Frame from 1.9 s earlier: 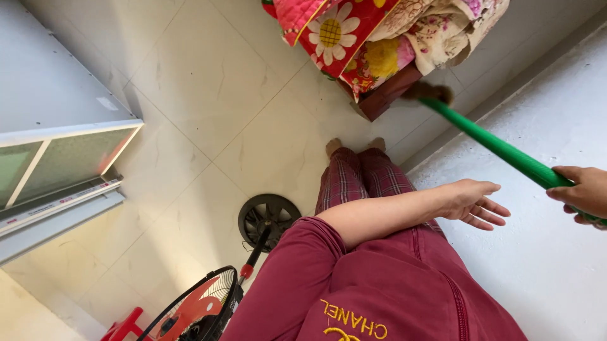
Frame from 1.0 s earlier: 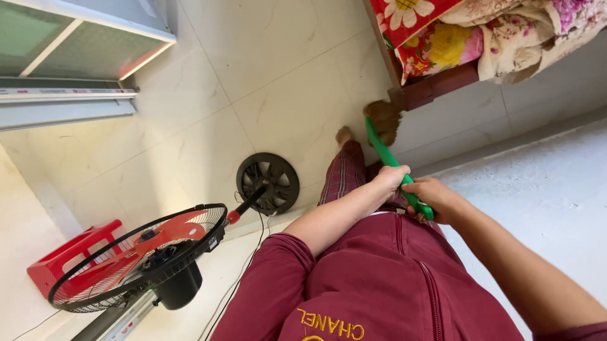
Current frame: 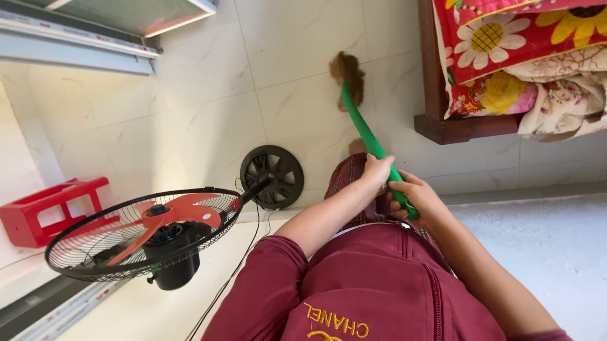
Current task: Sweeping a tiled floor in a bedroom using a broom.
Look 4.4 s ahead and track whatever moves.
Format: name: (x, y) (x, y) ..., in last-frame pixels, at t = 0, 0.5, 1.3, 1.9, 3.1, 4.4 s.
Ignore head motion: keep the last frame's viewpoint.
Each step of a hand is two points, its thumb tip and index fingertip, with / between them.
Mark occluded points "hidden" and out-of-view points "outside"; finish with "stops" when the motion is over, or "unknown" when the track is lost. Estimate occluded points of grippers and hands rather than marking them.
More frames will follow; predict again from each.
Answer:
straw broom with green handle: (366, 134) (394, 126) (394, 152) (409, 188) (316, 150) (278, 117)
left hand: (391, 155)/(381, 154) (405, 149)/(408, 155) (422, 152)/(417, 153) (441, 168)/(458, 166) (338, 143)/(345, 142) (313, 122)/(309, 123)
right hand: (392, 184)/(388, 171) (392, 174)/(393, 164) (433, 180)/(433, 181) (476, 188)/(456, 181) (340, 166)/(337, 163) (312, 149)/(313, 152)

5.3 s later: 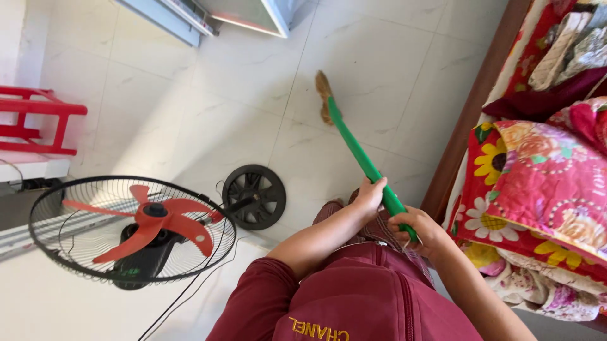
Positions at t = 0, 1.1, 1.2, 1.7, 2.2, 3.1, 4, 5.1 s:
straw broom with green handle: (358, 153) (345, 77) (358, 58) (298, 83) (313, 54) (307, 93) (301, 87) (234, 61)
left hand: (385, 176)/(380, 177) (387, 99)/(381, 104) (403, 87)/(392, 93) (334, 105)/(332, 108) (363, 61)/(363, 68) (346, 61)/(351, 66) (329, 62)/(341, 57) (267, 50)/(276, 53)
right hand: (392, 218)/(396, 218) (390, 109)/(390, 110) (399, 99)/(399, 101) (329, 114)/(331, 115) (364, 69)/(361, 71) (369, 42)/(370, 44) (348, 45)/(330, 52) (253, 61)/(261, 61)

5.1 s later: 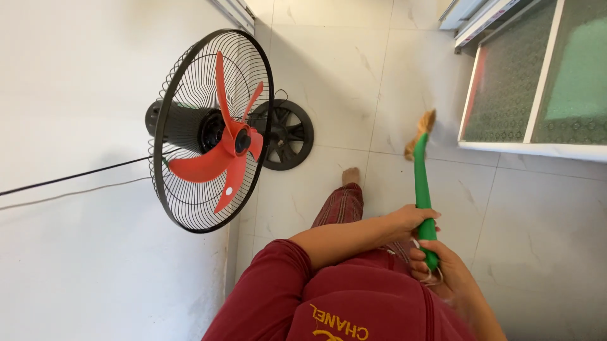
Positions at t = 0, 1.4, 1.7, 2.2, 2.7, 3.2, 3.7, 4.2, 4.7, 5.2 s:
straw broom with green handle: (422, 186) (406, 38) (406, 16) outside outside outside outside outside outside outside
left hand: (438, 213)/(435, 217) (428, 58)/(440, 69) (435, 47)/(433, 57) (461, 35)/(472, 50) outside/(392, 9) outside outside outside outside outside
right hand: (423, 241)/(423, 251) (444, 70)/(445, 71) (466, 66)/(456, 65) (472, 41)/(469, 39) outside outside outside outside outside outside

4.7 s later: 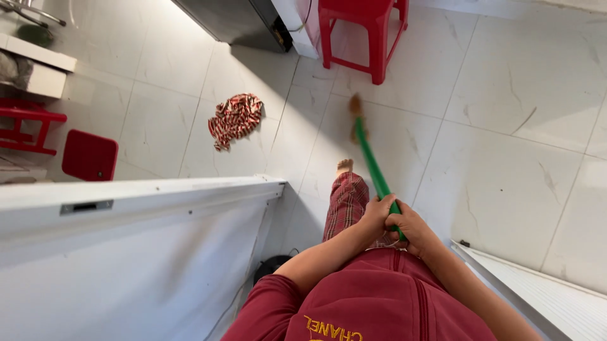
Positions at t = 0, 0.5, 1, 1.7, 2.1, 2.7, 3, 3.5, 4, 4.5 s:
straw broom with green handle: (373, 166) (283, 75) (339, 104) (375, 106) (363, 115) (493, 102) (433, 100) (564, 37) outside outside
left hand: (392, 194)/(395, 198) (306, 103)/(304, 108) (358, 131)/(354, 134) (388, 141)/(379, 144) (384, 155)/(381, 166) (456, 151)/(453, 157) (438, 141)/(435, 155) (512, 88)/(503, 102) (515, 51)/(509, 70) (597, 65)/(580, 72)
right hand: (388, 221)/(384, 202) (298, 116)/(296, 108) (345, 138)/(344, 143) (375, 143)/(374, 146) (381, 162)/(379, 160) (438, 154)/(468, 145) (447, 149)/(446, 134) (511, 74)/(522, 77) (545, 27)/(537, 29) (588, 50)/(605, 55)

